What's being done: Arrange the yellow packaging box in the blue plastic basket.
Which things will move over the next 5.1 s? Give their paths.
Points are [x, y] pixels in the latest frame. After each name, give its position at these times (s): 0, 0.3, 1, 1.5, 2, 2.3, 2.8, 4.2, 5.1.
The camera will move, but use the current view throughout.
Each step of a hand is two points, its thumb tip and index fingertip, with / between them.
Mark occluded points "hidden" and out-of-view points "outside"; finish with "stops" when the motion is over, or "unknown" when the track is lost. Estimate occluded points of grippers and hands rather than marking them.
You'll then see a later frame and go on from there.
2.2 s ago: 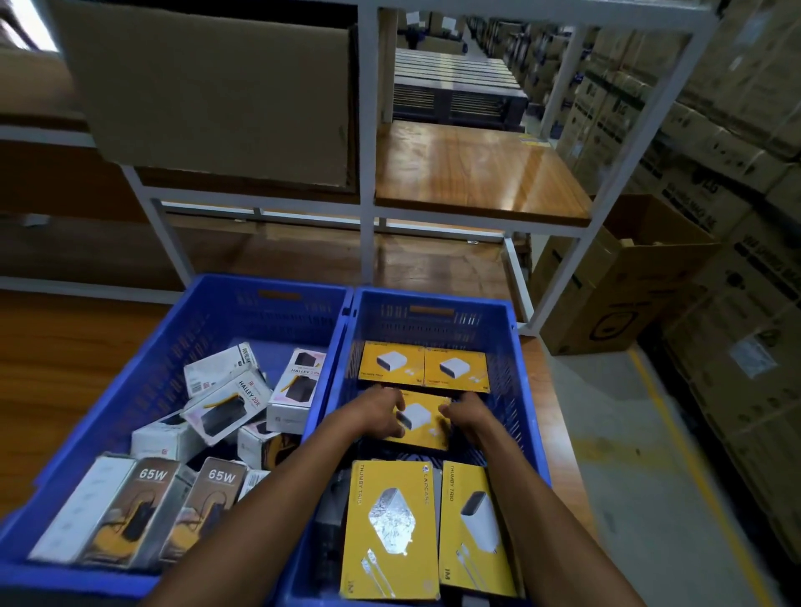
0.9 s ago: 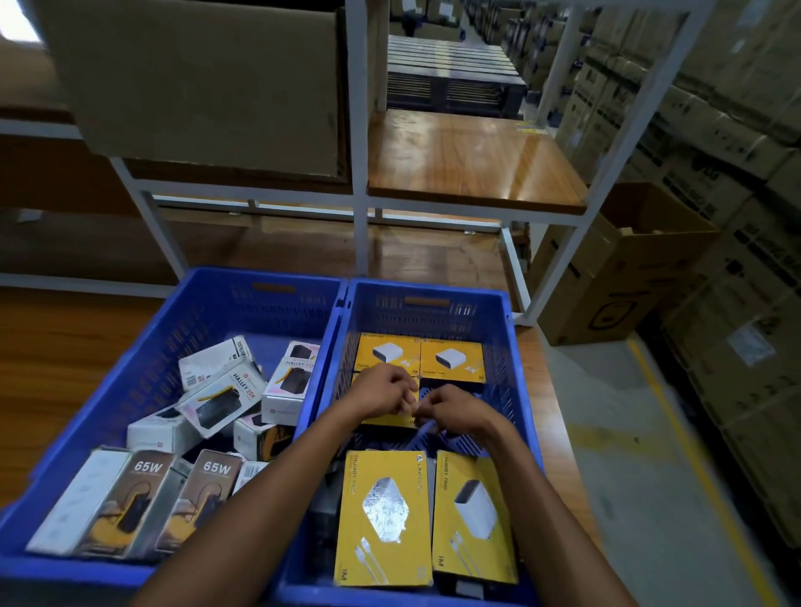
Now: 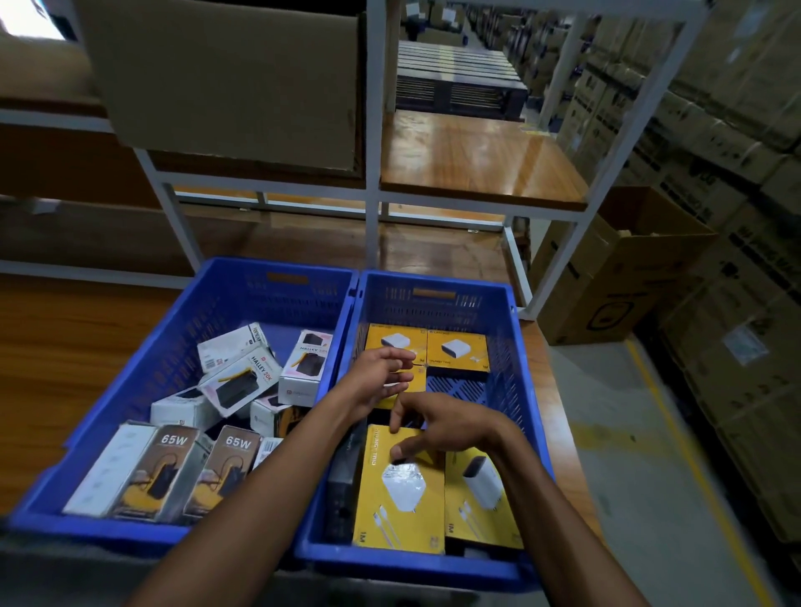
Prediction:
yellow charger box: [403, 487] [403, 483] [431, 353] [457, 361] [457, 381] [458, 391] stops
left hand: [397, 364]/[414, 361] [399, 361]/[416, 358] [409, 350]/[396, 321] [448, 385]/[428, 370] [445, 412]/[426, 403] [434, 412]/[426, 383] [437, 410]/[440, 407] [386, 425]/[379, 418] [395, 384]/[416, 388]
right hand: [391, 450]/[393, 427] [392, 443]/[383, 403] [444, 356]/[466, 351] [486, 356]/[494, 339] [470, 404]/[490, 358] [472, 411]/[469, 390] [471, 410]/[466, 403] [443, 424]/[456, 437] [377, 453]/[385, 427]

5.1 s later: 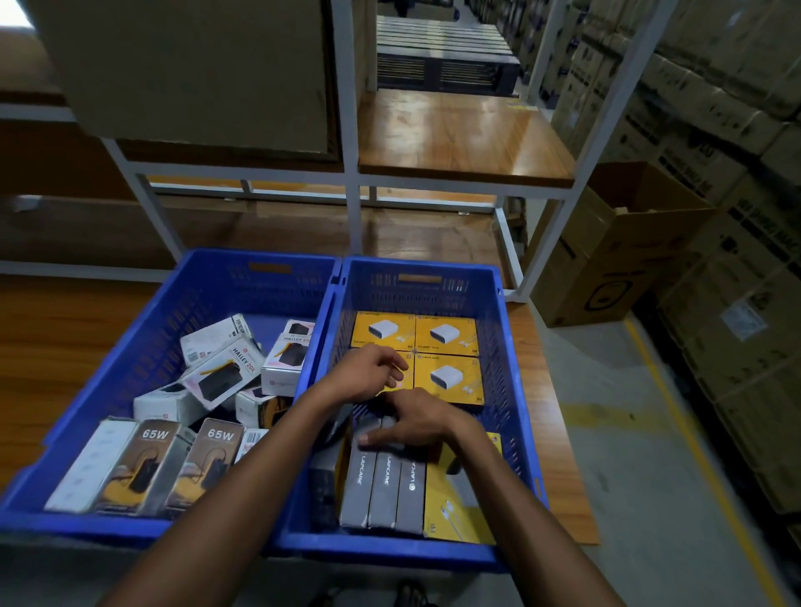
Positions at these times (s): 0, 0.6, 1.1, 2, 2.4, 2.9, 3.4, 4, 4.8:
yellow charger box: [325, 473] [328, 470] [327, 475] [388, 354] [411, 342] [428, 336] [390, 334] [384, 324] [384, 320]
left hand: [379, 371]/[401, 374] [357, 352]/[382, 344] [362, 352]/[385, 342] [377, 323]/[383, 325] [392, 354]/[370, 321] [414, 359]/[404, 352] [408, 355]/[406, 363] [394, 347]/[400, 349] [420, 375]/[429, 380]
right hand: [360, 440]/[370, 414] [337, 421]/[343, 415] [320, 448]/[336, 412] [405, 375]/[417, 322] [431, 374]/[446, 317] [462, 315]/[440, 321] [432, 353]/[427, 352] [414, 338]/[413, 334] [433, 357]/[423, 348]

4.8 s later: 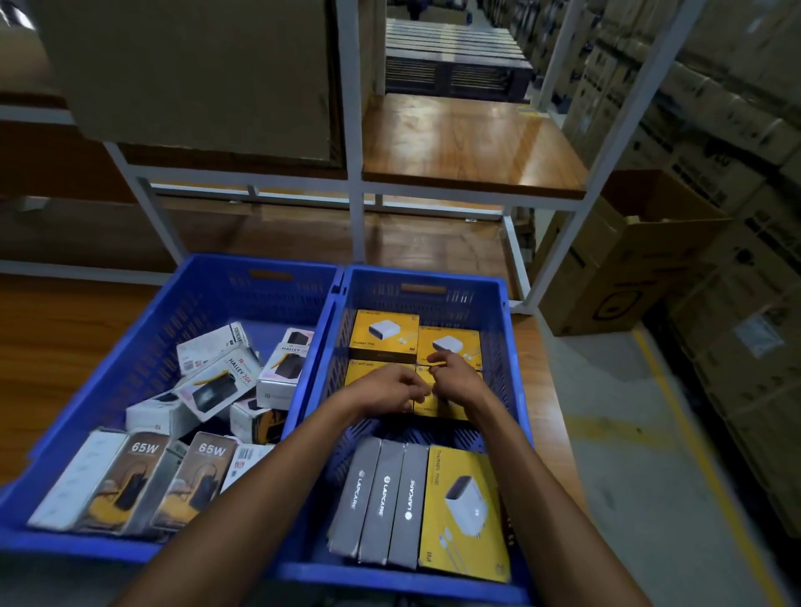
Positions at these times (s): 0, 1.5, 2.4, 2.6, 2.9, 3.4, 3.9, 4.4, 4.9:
yellow charger box: [466, 509] [461, 411] [456, 332] [449, 331] [449, 331] [451, 341] stops
yellow charger box: [354, 494] [354, 494] [354, 494] [354, 494] [354, 494] [354, 494] [354, 494] [354, 494] [331, 496]
left hand: [420, 391]/[428, 397] [430, 382]/[433, 386] [432, 342]/[424, 344] [430, 340]/[417, 344] [425, 355]/[413, 339] [421, 365]/[421, 358] [434, 381]/[436, 359] [394, 376]/[415, 376] [371, 387]/[393, 386]
right hand: [434, 372]/[424, 362] [487, 356]/[493, 350] [476, 365]/[487, 341] [474, 365]/[479, 340] [471, 362]/[482, 325] [446, 383]/[464, 353] [442, 390]/[463, 371] [389, 407]/[394, 416] [333, 452]/[336, 431]

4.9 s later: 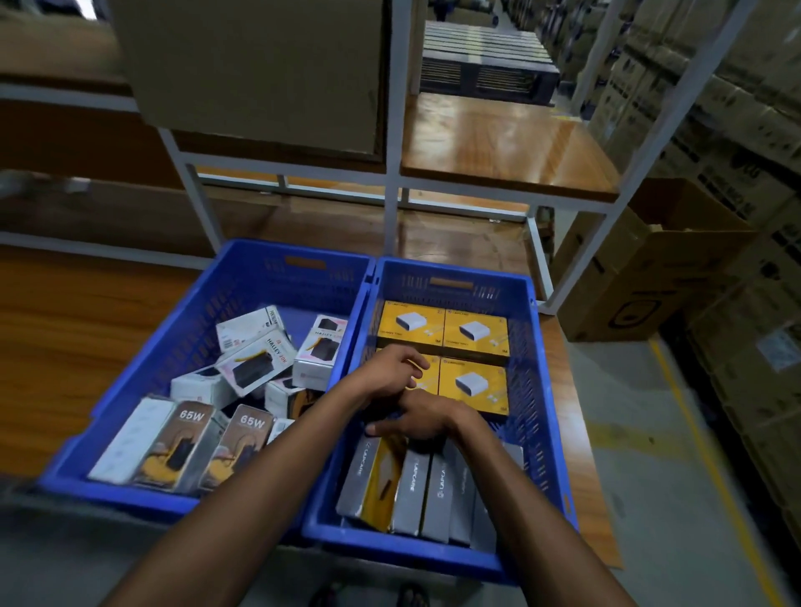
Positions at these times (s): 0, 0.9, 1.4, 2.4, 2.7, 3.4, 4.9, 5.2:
yellow charger box: [363, 472] [439, 370] [415, 376] [406, 367] stops
yellow charger box: [411, 489] [411, 489] [411, 489] [411, 489] [407, 485] [453, 352] [479, 374] [480, 375]
left hand: [403, 373]/[423, 373] [426, 324]/[425, 318] [412, 409]/[407, 360] [451, 420]/[436, 423] [431, 438]/[436, 427] [415, 319]/[418, 308] [435, 392]/[453, 372] [437, 394]/[452, 369]
right hand: [367, 431]/[368, 412] [469, 324]/[476, 354] [452, 352]/[458, 367] [445, 402]/[439, 403] [444, 424]/[431, 411] [465, 368]/[480, 362] [481, 398]/[482, 365] [478, 398]/[476, 369]

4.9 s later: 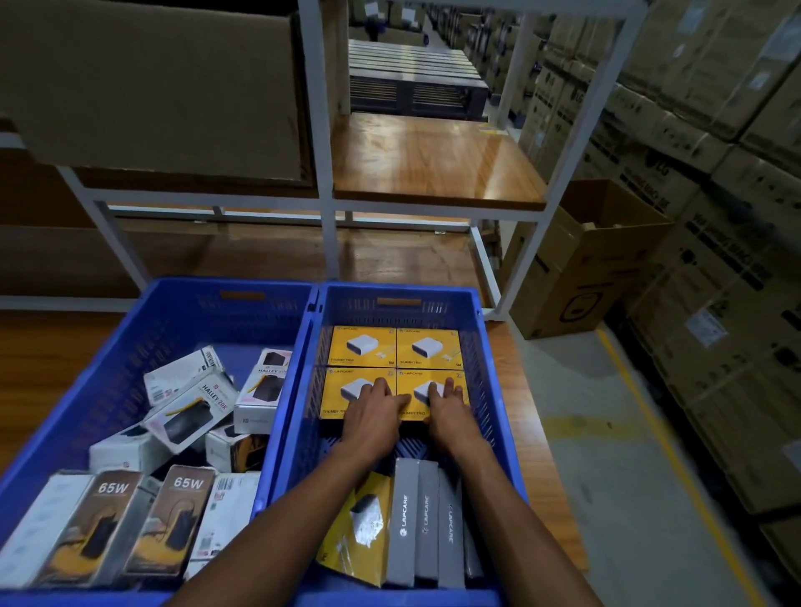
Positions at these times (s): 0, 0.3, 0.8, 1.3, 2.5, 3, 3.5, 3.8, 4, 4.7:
yellow charger box: [403, 521] [403, 521] [403, 521] [403, 521] [403, 521] [384, 466] [392, 390] [393, 375] [405, 365] [377, 354]
left hand: [391, 417]/[407, 393] [392, 419]/[406, 391] [387, 423]/[403, 391] [387, 426]/[404, 391] [418, 426]/[387, 433] [389, 405]/[383, 406] [353, 356]/[364, 362] [358, 363]/[353, 345] [375, 375]/[369, 383] [390, 368]/[391, 374]
right hand: [439, 416]/[437, 381] [435, 416]/[431, 386] [443, 418]/[432, 386] [443, 422]/[432, 384] [434, 412]/[429, 400] [416, 390]/[407, 397] [403, 394]/[414, 370] [432, 371]/[457, 349] [431, 375]/[452, 349] [418, 366]/[407, 366]

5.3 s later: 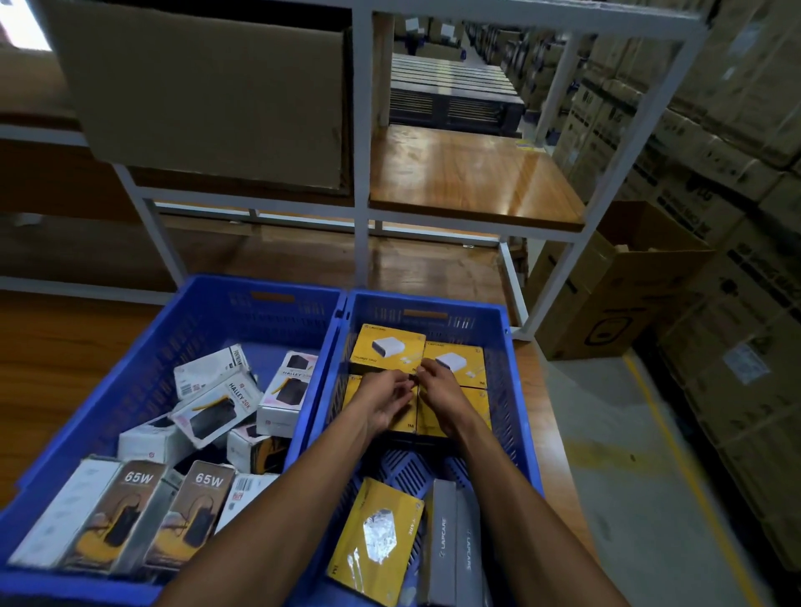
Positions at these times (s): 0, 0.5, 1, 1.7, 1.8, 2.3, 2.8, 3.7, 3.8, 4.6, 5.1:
yellow charger box: [441, 542] [441, 542] [441, 542] [437, 524] [434, 501] [438, 422] [450, 389] [457, 343] [455, 354] stops
left hand: [406, 381]/[412, 381] [400, 378]/[406, 378] [428, 456]/[431, 451] [422, 504]/[444, 469] [418, 484]/[435, 452] [412, 387]/[408, 385] [440, 416]/[425, 375] [441, 370]/[425, 352] [432, 373]/[427, 354] [445, 398]/[438, 385] [424, 436]/[418, 422]
right hand: [416, 371]/[421, 363] [421, 385]/[420, 357] [443, 404]/[433, 395] [460, 446]/[442, 451] [454, 442]/[435, 447] [476, 392]/[451, 392] [473, 411]/[473, 387] [481, 376]/[485, 334] [482, 373]/[480, 338] [451, 400]/[463, 381] [442, 413]/[463, 386]

